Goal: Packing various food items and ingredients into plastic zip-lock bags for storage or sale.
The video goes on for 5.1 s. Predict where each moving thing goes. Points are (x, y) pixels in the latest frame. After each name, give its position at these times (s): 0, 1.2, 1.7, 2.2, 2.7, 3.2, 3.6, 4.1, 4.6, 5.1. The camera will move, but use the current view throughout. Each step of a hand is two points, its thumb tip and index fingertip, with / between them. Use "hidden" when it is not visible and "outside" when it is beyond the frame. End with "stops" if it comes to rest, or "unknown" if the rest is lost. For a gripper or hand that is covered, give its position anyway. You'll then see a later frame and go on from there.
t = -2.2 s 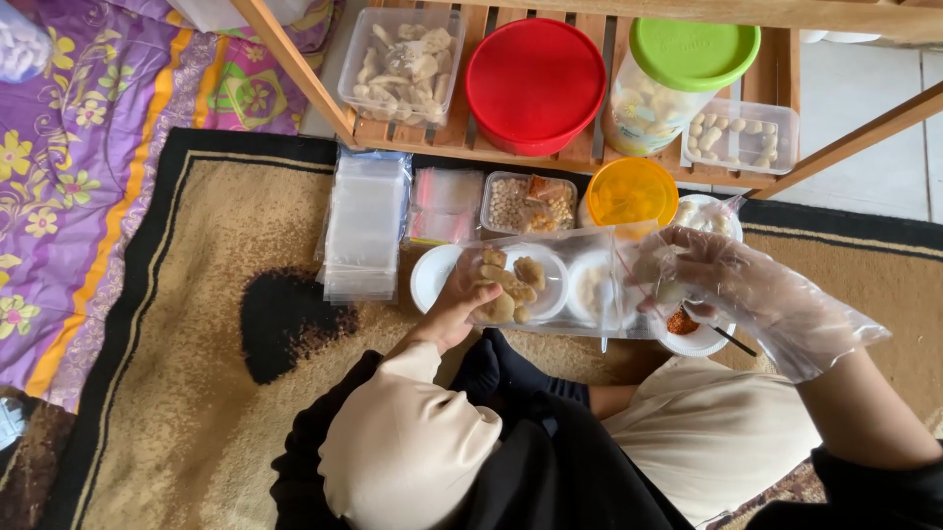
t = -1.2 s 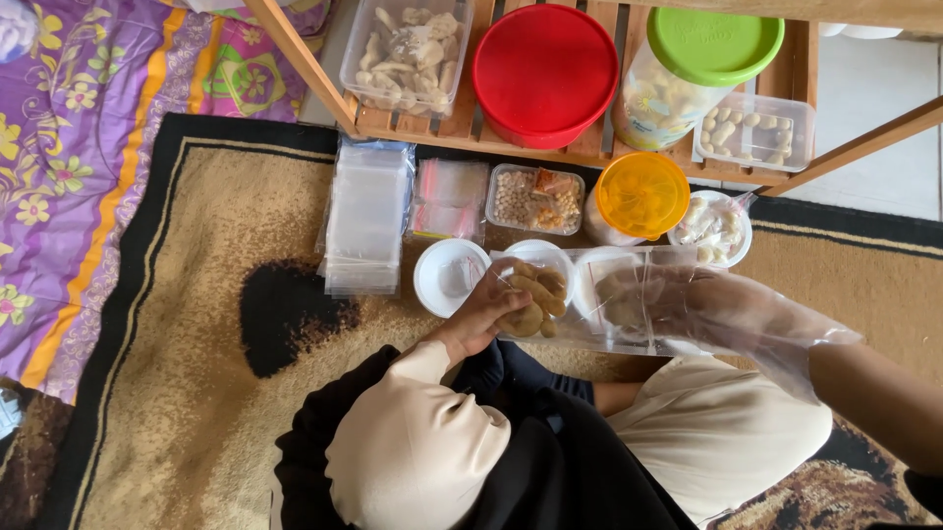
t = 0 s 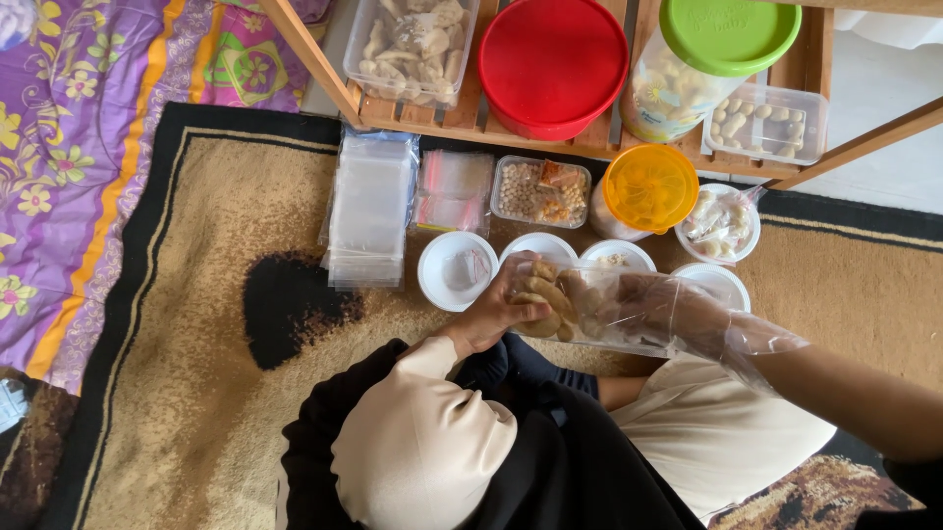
clear zip-lock bag of snacks: (597, 305) (589, 301) (561, 283) (449, 227) (409, 255) (439, 250) (452, 239) (506, 256) (526, 263) (535, 275)
small packet of white balls: (589, 303) (583, 303) (548, 285) (439, 250) (389, 264) (426, 258) (435, 254) (495, 266) (513, 268) (521, 279)
small packet of golden fried pieces: (554, 205) (554, 205) (554, 205) (554, 205) (554, 205) (554, 205) (547, 201) (622, 210) (630, 249) (620, 269)
left hand: (551, 310)/(540, 251) (538, 309)/(534, 250) (499, 290)/(513, 249) (394, 279)/(398, 247) (347, 298)/(351, 295) (387, 282)/(382, 249) (399, 278)/(392, 242) (451, 278)/(441, 239) (465, 285)/(440, 237) (474, 297)/(446, 238)
right hand: (601, 311)/(605, 304) (619, 295)/(597, 295) (614, 294)/(571, 278) (761, 118)/(736, 119) (642, 238)/(623, 198) (550, 219)/(541, 187) (549, 203)/(555, 193) (618, 243)/(659, 172) (631, 263)/(651, 213) (610, 259)/(615, 222)

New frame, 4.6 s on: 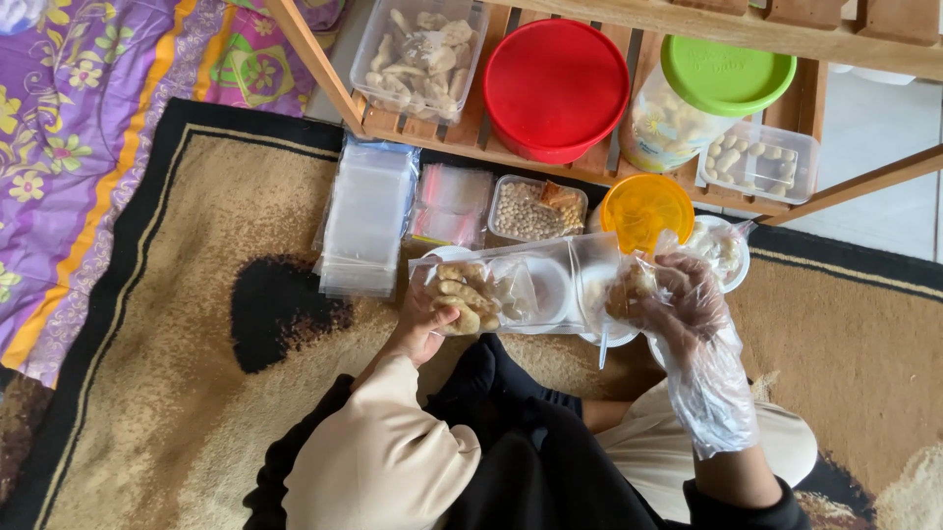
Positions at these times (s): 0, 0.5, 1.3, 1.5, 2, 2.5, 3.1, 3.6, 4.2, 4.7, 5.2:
clear zip-lock bag of snacks: (523, 290) (532, 302) (545, 314) (552, 319) (561, 319) (558, 316) (552, 301) (525, 290) (428, 265) stops
small packet of white balls: (510, 294) (517, 305) (535, 321) (539, 322) hidden hidden hidden hidden hidden hidden hidden
small packet of golden fried pieces: (629, 291) (618, 311) (568, 326) (560, 329) (546, 324) (531, 318) (521, 298) (483, 287) (395, 280) stops
left hand: (461, 308)/(440, 259) (470, 321)/(445, 259) (485, 329)/(483, 276) (498, 340)/(492, 284) (500, 337)/(490, 274) (505, 334)/(492, 273) (485, 317)/(468, 256) (461, 301)/(461, 262) (377, 277)/(379, 279) (376, 279)/(386, 258) (378, 285)/(384, 262)
right hand: (628, 301)/(650, 252) (608, 296)/(615, 260) (591, 322)/(569, 320) (593, 327)/(571, 331) (569, 335)/(572, 337) (568, 309)/(578, 317) (581, 312)/(565, 302) (613, 294)/(578, 294) (550, 230)/(556, 203) (543, 215)/(551, 190) (522, 206)/(520, 209)

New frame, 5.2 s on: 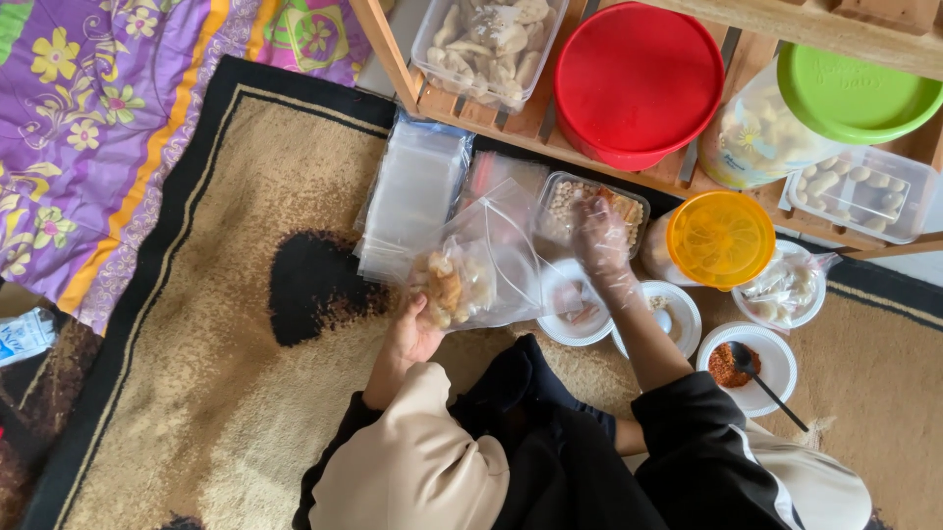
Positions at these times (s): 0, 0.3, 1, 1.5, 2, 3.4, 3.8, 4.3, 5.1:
clear zip-lock bag of snacks: (479, 265) (483, 269) (486, 269) (506, 274) (539, 285) (567, 320) (581, 337) (566, 323) (465, 267)
small packet of golden fried pieces: (446, 289) (443, 291) (439, 291) (469, 295) (508, 299) (528, 324) (541, 331) (523, 323) (445, 297)
handful of small round beige snacks: hidden hidden hidden hidden (686, 284) (590, 348) (584, 355) (570, 337) (481, 282)
left hand: (425, 288)/(433, 263) (423, 293)/(432, 265) (419, 294)/(431, 266) (446, 294)/(440, 257) (488, 308)/(464, 260) (515, 333)/(488, 272) (527, 346)/(505, 288) (505, 334)/(481, 275) (419, 302)/(398, 261)
right hand: (579, 210)/(575, 211) (525, 225)/(523, 209) (522, 231)/(528, 224) (599, 209)/(592, 201) (660, 269)/(688, 266) (642, 351)/(600, 325) (603, 360)/(559, 325) (649, 345)/(624, 320) (613, 206)/(629, 182)

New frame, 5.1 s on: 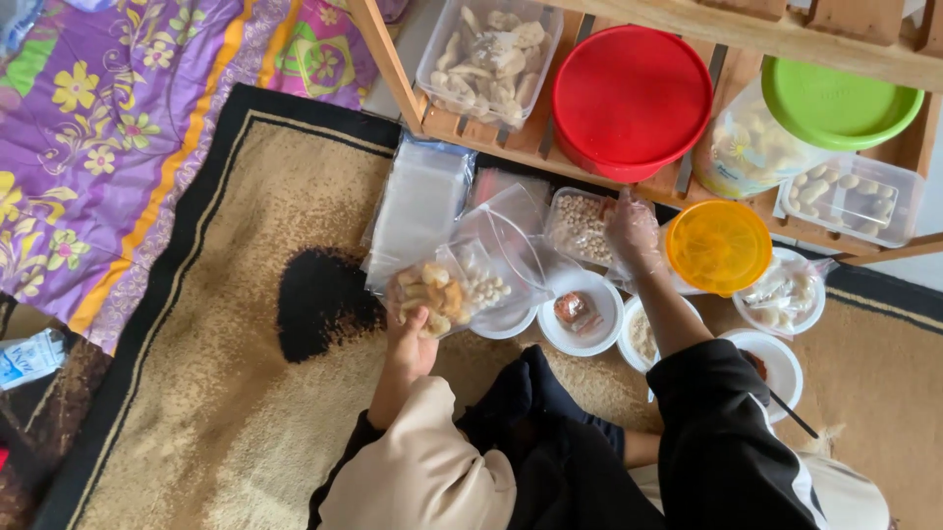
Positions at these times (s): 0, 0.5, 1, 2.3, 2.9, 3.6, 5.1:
clear zip-lock bag of snacks: (469, 269) (473, 266) (475, 265) (480, 270) (537, 293) (548, 308) (571, 322)
small packet of golden fried pieces: (449, 299) (449, 293) (451, 293) (457, 297) (513, 302) (522, 315) (536, 326)
handful of small round beige snacks: (485, 284) (486, 283) (489, 283) (495, 285) (550, 304) (561, 316) (579, 341)
sachet of red chili seasoning: (608, 212) (605, 207) hidden hidden (681, 288) (687, 332) (613, 324)
left hand: (425, 304)/(403, 265) (423, 299)/(402, 263) (425, 297)/(404, 261) (434, 298)/(415, 263) (486, 307)/(472, 273) (500, 314)/(486, 283) (516, 332)/(495, 278)
right hand: (610, 213)/(625, 189) (605, 208)/(604, 209) (597, 219)/(599, 202) (593, 213)/(605, 202) (697, 293)/(680, 252) (717, 316)/(690, 297) (655, 333)/(629, 310)

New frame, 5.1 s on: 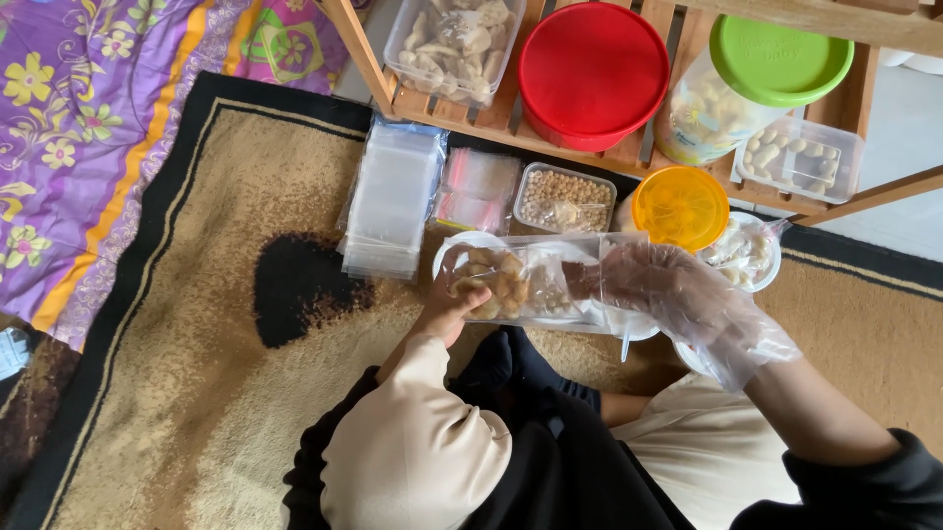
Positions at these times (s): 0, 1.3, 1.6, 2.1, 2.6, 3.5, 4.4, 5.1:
clear zip-lock bag of snacks: (542, 280) (550, 290) (554, 291) (557, 291) (556, 289) (531, 276) (506, 262) (482, 244)
small packet of golden fried pieces: (510, 286) (519, 291) (522, 291) (525, 292) (525, 291) (501, 286) (477, 272) hidden
handful of small round beige snacks: (551, 297) hidden hidden hidden hidden (550, 294) (527, 274) (490, 261)
sachet of red chili seasoning: (582, 280) (571, 280) (571, 282) (566, 281) (556, 278) (537, 263) (502, 251) (478, 238)
left hand: (490, 291)/(468, 243) (499, 302)/(477, 252) (504, 302)/(479, 248) (505, 308)/(482, 257) (509, 308)/(482, 256) (478, 285)/(473, 254) (456, 274)/(435, 248) (433, 256)/(437, 263)
right hand: (620, 281)/(596, 264) (577, 273)/(559, 262) (573, 281)/(560, 275) (587, 289)/(572, 270) (583, 281)/(559, 268) (627, 250)/(630, 185) (542, 227)/(525, 215) (553, 228)/(563, 195)

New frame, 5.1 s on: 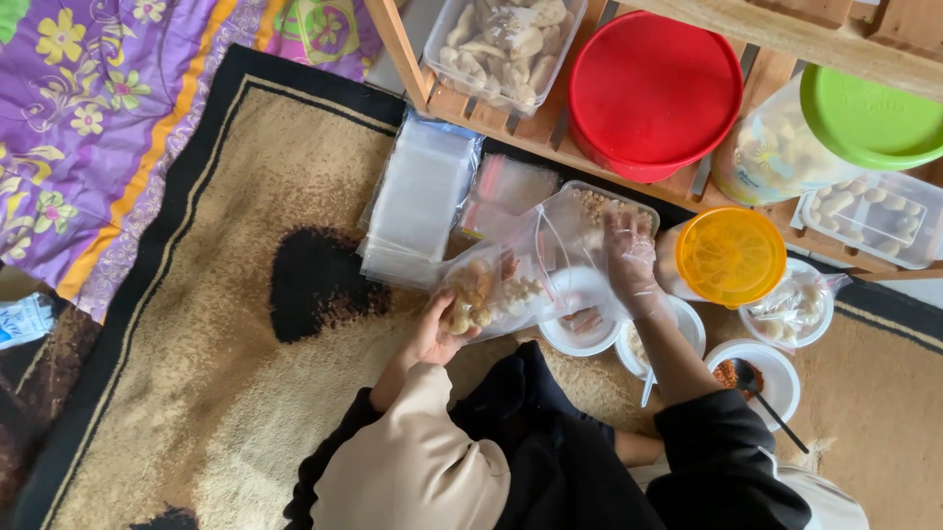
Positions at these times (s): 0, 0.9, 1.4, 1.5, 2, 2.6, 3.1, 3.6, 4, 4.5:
clear zip-lock bag of snacks: (513, 272) (509, 272) (520, 286) (532, 294) (550, 320) (542, 331) (547, 350) (559, 365) (560, 360) (573, 318)
small sachet of pale seasoning: hidden (625, 267) (653, 308) (651, 311) (646, 313) (607, 324) hidden hidden hidden (748, 361)
left hand: (460, 281)/(463, 285) (458, 283)/(462, 293) (468, 294)/(474, 316) (483, 301)/(480, 329) (491, 304)/(517, 322) (493, 309)/(526, 318) (501, 309)/(544, 322) (508, 315)/(541, 330) (510, 313)/(539, 329) (511, 318)/(539, 311)
right hand: (587, 253)/(603, 218) (639, 266)/(638, 234) (676, 304)/(654, 285) (673, 317)/(661, 302) (653, 309)/(653, 308) (587, 318)/(567, 314) (595, 336)/(593, 309) (592, 349)/(601, 305) (591, 352)/(595, 315) (733, 374)/(753, 365)

